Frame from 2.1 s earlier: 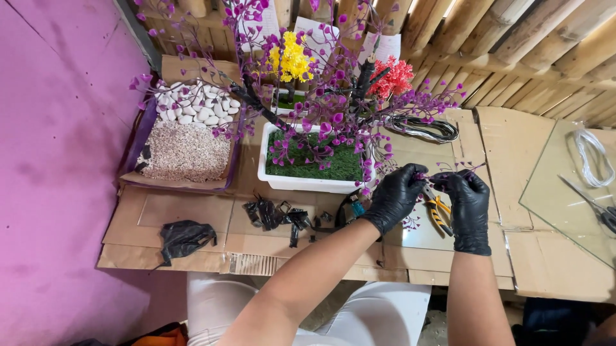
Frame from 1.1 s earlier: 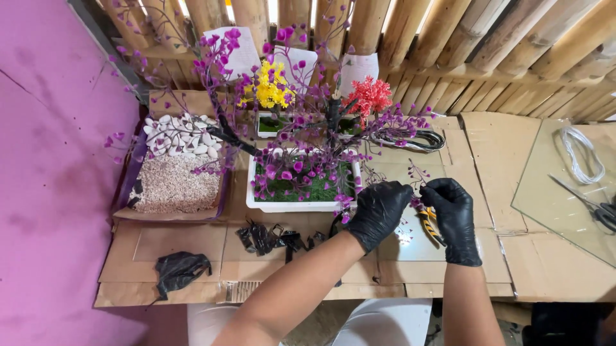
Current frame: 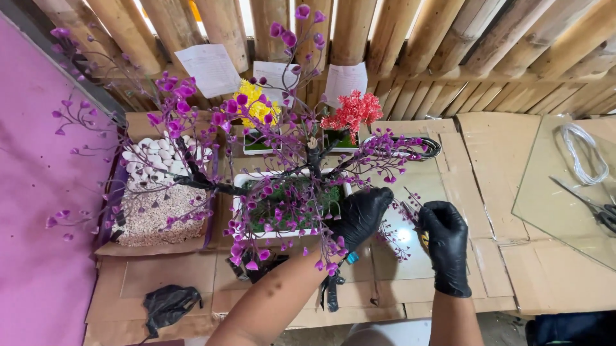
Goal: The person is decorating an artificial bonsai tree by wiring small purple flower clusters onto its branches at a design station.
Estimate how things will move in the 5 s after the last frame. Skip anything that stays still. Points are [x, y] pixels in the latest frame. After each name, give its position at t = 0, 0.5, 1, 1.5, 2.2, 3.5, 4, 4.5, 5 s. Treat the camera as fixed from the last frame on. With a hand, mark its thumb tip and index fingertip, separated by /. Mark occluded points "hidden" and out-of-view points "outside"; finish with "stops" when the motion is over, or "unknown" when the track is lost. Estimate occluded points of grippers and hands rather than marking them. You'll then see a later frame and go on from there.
purple flower sprig: [414, 204] [417, 210] [403, 247] [394, 269] [466, 328] outside outside [83, 7] [101, 9]
left hand: [391, 201]/[388, 206] [366, 194]/[375, 196] [372, 252]/[385, 257] [357, 315]/[370, 308] outside [67, 44]/[67, 41] [104, 62]/[114, 63] [137, 65]/[133, 63] [145, 67]/[136, 63]
right hand: [422, 208]/[427, 206] [430, 227]/[429, 216] [432, 262]/[409, 259] [407, 310]/[391, 310] [466, 301]/[431, 290] [104, 15]/[97, 12] [144, 38]/[130, 34] [144, 43]/[123, 47] [170, 35]/[150, 33]

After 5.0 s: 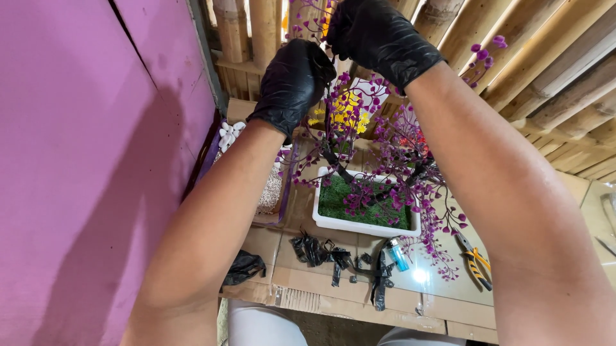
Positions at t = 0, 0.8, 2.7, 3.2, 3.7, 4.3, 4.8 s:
purple flower sprig: [312, 19] [315, 28] hidden [358, 101] stops
purple flower sprig: [439, 256] [439, 256] [439, 256] [439, 256] [439, 256] [439, 256] [450, 237]
left hand: [328, 65]/[321, 60] [336, 67]/[320, 67] [320, 64]/[319, 55] [302, 100]/[290, 94] [402, 325]/[398, 307] [418, 288]/[419, 274] [442, 270]/[442, 254]
right hand: [343, 46]/[332, 42] [336, 44]/[327, 32] [549, 117]/[546, 104] unknown

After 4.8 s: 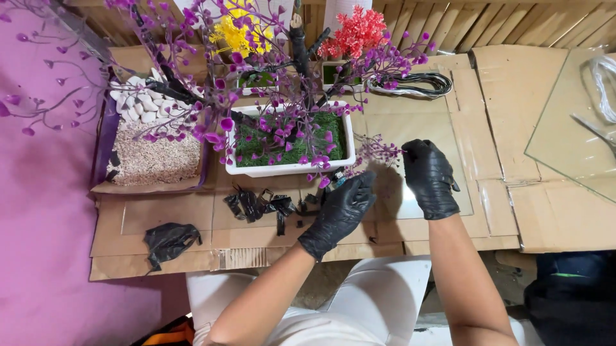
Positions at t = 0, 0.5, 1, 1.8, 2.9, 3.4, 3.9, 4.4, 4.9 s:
purple flower sprig: [381, 151] [379, 134] [386, 157] [440, 164] [383, 186] [308, 205] [340, 258] [406, 257] [414, 281]
bunch of purple flower sprigs: [371, 154] [371, 154] [384, 171] [388, 161] [332, 263] stops
left hand: [370, 190]/[369, 173] [386, 151]/[392, 146] [387, 137]/[386, 131] [377, 123]/[384, 118] [344, 207]/[345, 205] [315, 224]/[315, 220] [279, 280]/[305, 234] [328, 197]/[324, 187] [327, 162]/[307, 155]
right hand: [406, 153]/[405, 149] [400, 157]/[405, 149] [392, 188]/[397, 178] [428, 183]/[429, 178] [395, 181]/[397, 177] [356, 221]/[356, 173] [396, 201]/[389, 201] [379, 173]/[362, 175] [340, 172]/[350, 156]

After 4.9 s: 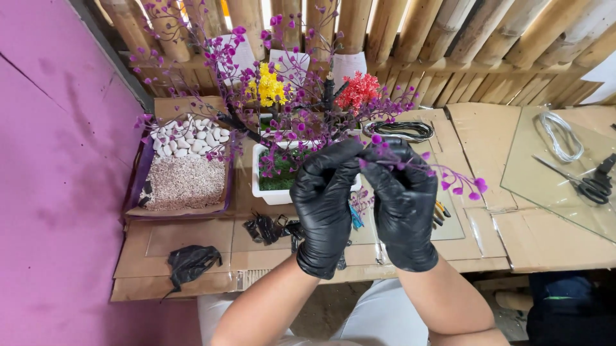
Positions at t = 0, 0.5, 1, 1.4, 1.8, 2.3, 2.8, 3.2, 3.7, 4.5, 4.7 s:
purple flower sprig: [426, 169] [424, 38] [391, 24] [386, 18] [386, 14] [380, 15] [375, 13] [370, 18] [374, 18] [394, 25] [394, 25]
left hand: [359, 154]/[348, 148] [326, 99]/[322, 72] [294, 44]/[294, 37] [325, 65]/[318, 73] [328, 57]/[328, 66] [330, 62]/[336, 71] [331, 63]/[335, 66] [332, 63]/[324, 55] [333, 63]/[332, 61] [237, 124]/[228, 114] [262, 224]/[265, 219]
right hand: [367, 161]/[374, 151] [360, 53]/[362, 44] [340, 51]/[340, 39] [338, 46]/[336, 36] [341, 44]/[336, 35] [333, 46]/[328, 38] [332, 54]/[329, 51] [329, 59]/[325, 54] [327, 57]/[325, 50] [453, 120]/[443, 120] [410, 181]/[403, 176]

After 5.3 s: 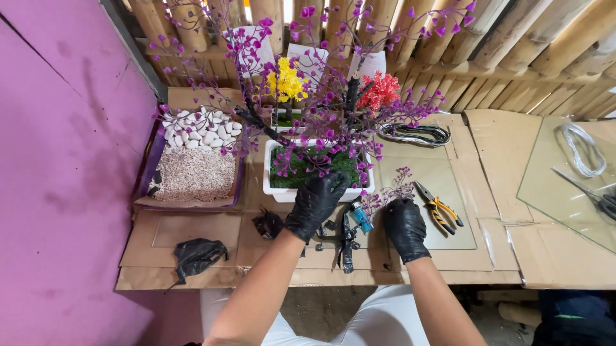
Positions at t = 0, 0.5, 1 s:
small purple flower sprig: [402, 183] [394, 174] [417, 167]
right hand: [389, 211]/[390, 209] [394, 196]/[398, 193] [428, 173]/[432, 173]

